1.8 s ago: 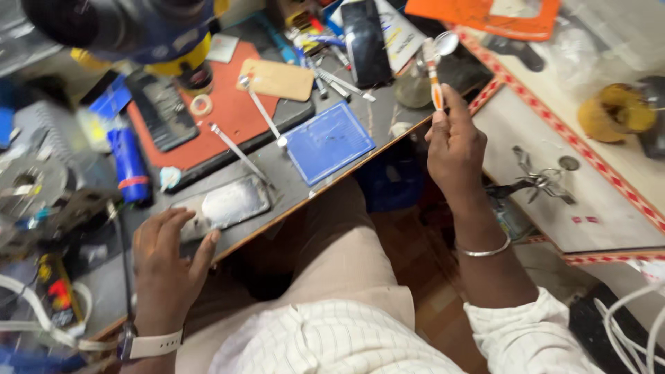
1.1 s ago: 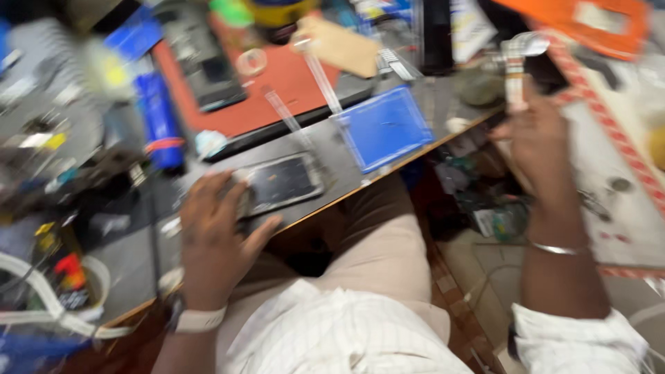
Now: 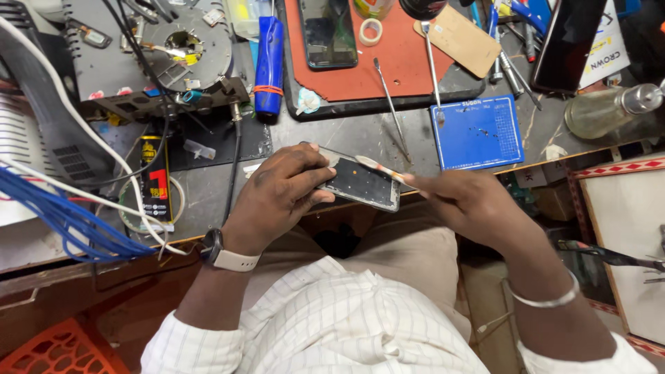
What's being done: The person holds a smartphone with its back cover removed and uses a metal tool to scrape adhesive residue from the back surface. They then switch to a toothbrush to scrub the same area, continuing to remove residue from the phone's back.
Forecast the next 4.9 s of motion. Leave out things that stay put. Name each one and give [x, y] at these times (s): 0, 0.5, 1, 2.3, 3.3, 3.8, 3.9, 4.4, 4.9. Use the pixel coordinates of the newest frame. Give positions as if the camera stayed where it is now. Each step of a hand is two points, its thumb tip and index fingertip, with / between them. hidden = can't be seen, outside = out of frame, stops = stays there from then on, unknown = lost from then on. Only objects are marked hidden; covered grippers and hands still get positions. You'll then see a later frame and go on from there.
orange and white toothbrush: [395, 175] [412, 177] [398, 173] [663, 132] [388, 164] [419, 183] [417, 185] [424, 193] [427, 202]
right hand: [426, 197]/[410, 176] [444, 197]/[427, 181] [426, 191]/[412, 174] [649, 154]/outside [416, 179]/[405, 168] [441, 203]/[434, 189] [437, 207]/[433, 192] [444, 216]/[438, 202] [447, 225]/[442, 207]

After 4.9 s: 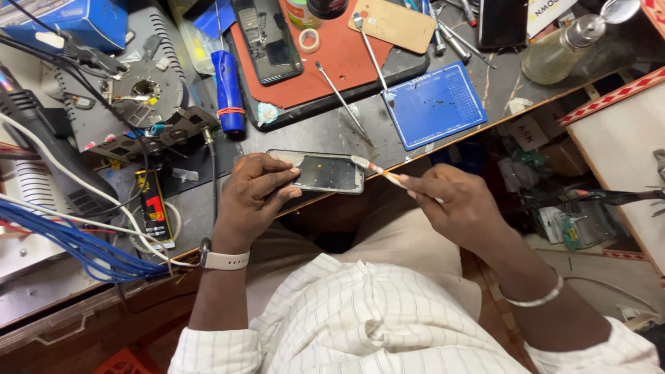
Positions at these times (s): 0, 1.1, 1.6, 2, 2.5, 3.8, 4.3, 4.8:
smartphone with back cover removed: [315, 172] [311, 171] [346, 186] [337, 194] [297, 200] [294, 205] stops
orange and white toothbrush: [389, 176] [311, 153] [341, 135] [344, 138] [349, 156] [343, 158] [346, 163] [347, 164]
left hand: [301, 194]/[295, 172] [300, 192]/[297, 170] [305, 206]/[304, 182] [325, 221]/[321, 181] [301, 214]/[305, 191] [280, 204]/[289, 183] stops
right hand: [413, 193]/[401, 176] [338, 165]/[325, 158] [362, 157]/[349, 163] [352, 173]/[341, 165] [371, 173]/[363, 152] [371, 169]/[355, 156] [373, 174]/[357, 161] [373, 174]/[356, 161]

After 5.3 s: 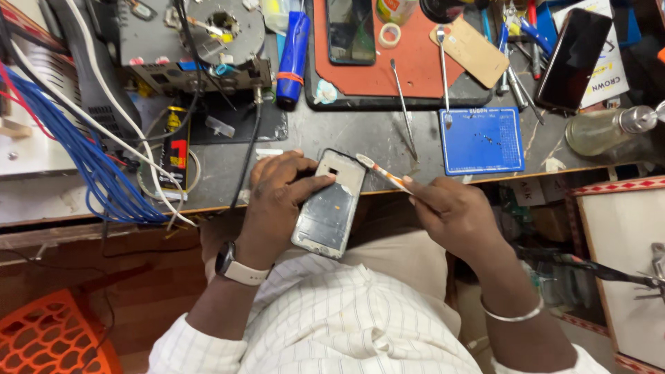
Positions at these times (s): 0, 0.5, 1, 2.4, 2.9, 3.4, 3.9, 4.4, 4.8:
smartphone with back cover removed: [329, 204] [329, 204] [329, 205] [328, 204] [333, 229] [316, 163] [316, 161] [327, 157] [327, 154]
orange and white toothbrush: [392, 179] [389, 178] [385, 175] [413, 179] [382, 153] [392, 150] [642, 148] [548, 152] [386, 167]
left hand: [318, 195]/[330, 178] [319, 197]/[329, 179] [319, 196]/[330, 180] [319, 195]/[330, 179] [342, 222]/[341, 181] [290, 157]/[284, 124] [293, 153]/[286, 121] [303, 144]/[300, 118] [302, 145]/[305, 130]
right hand: [412, 199]/[403, 182] [410, 199]/[401, 180] [405, 198]/[397, 177] [441, 201]/[429, 181] [389, 190]/[380, 181] [396, 179]/[393, 168] [615, 175]/[643, 148] [534, 189]/[548, 168] [396, 200]/[390, 170]

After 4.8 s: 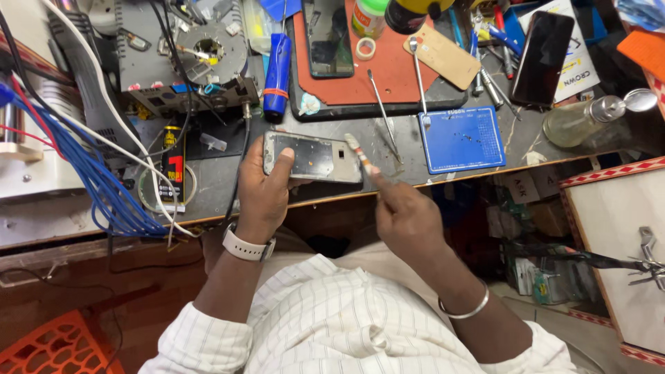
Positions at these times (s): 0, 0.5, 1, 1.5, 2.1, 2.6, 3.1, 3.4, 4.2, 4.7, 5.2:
orange and white toothbrush: [369, 166] [363, 166] [351, 165] [341, 160] [320, 169] [327, 169] [366, 198] [355, 161] [378, 190] [435, 76] [435, 76]
thin metal scraping tool: [383, 114] [383, 114] [383, 114] [383, 114] [383, 114] [383, 114] [383, 114] [383, 114] [383, 114] [382, 111] [409, 166]
left hand: [289, 150]/[291, 137] [289, 149]/[290, 138] [288, 153]/[286, 145] [288, 152]/[288, 142] [284, 154]/[287, 143] [276, 158]/[278, 141] [272, 164]/[270, 142] [273, 164]/[271, 143] [270, 161]/[266, 141] [272, 161]/[267, 140] [278, 163]/[267, 140]
right hand: [382, 197]/[373, 169] [371, 199]/[359, 169] [358, 202]/[346, 169] [352, 199]/[341, 169] [334, 207]/[321, 174] [338, 208]/[330, 175] [378, 247]/[375, 208] [362, 202]/[361, 167] [397, 224]/[394, 192] [392, 132]/[407, 107] [382, 167]/[390, 162]

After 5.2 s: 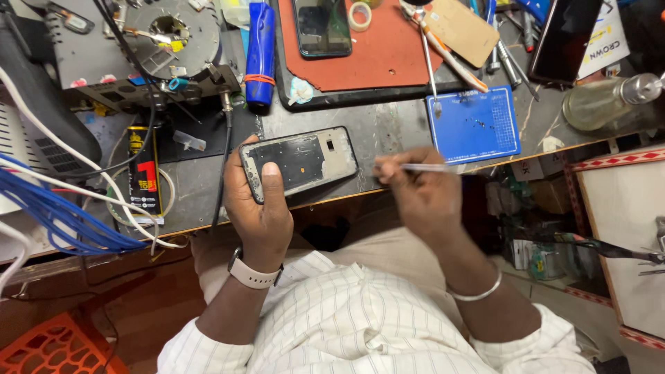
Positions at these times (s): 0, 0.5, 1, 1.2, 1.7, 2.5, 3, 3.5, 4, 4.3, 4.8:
smartphone with back cover removed: [299, 163] [303, 171] [304, 173] [308, 178] [315, 183] [311, 178] [313, 179] [309, 180] [309, 179] [311, 180] [316, 185]
thin metal scraping tool: [421, 167] [419, 184] [413, 183] [406, 188] [404, 186] [393, 171] [395, 171] [377, 164] [395, 162] [416, 163] [421, 182]
left hand: [270, 168]/[255, 140] [309, 187]/[260, 160] [315, 191]/[263, 163] [342, 220]/[267, 156] [347, 205]/[289, 170] [346, 199]/[286, 164] [349, 201]/[288, 167] [348, 201]/[287, 166] [344, 202]/[285, 165] [344, 203]/[287, 166] [346, 210]/[294, 175]
right hand: [389, 165]/[397, 159] [378, 171]/[387, 167] [375, 171]/[384, 168] [371, 170]/[383, 169] [369, 165]/[377, 163] [353, 152]/[367, 151] [357, 153]/[370, 152] [344, 143]/[350, 141] [356, 147]/[367, 143] [372, 149]/[380, 144] [375, 165]/[384, 164]

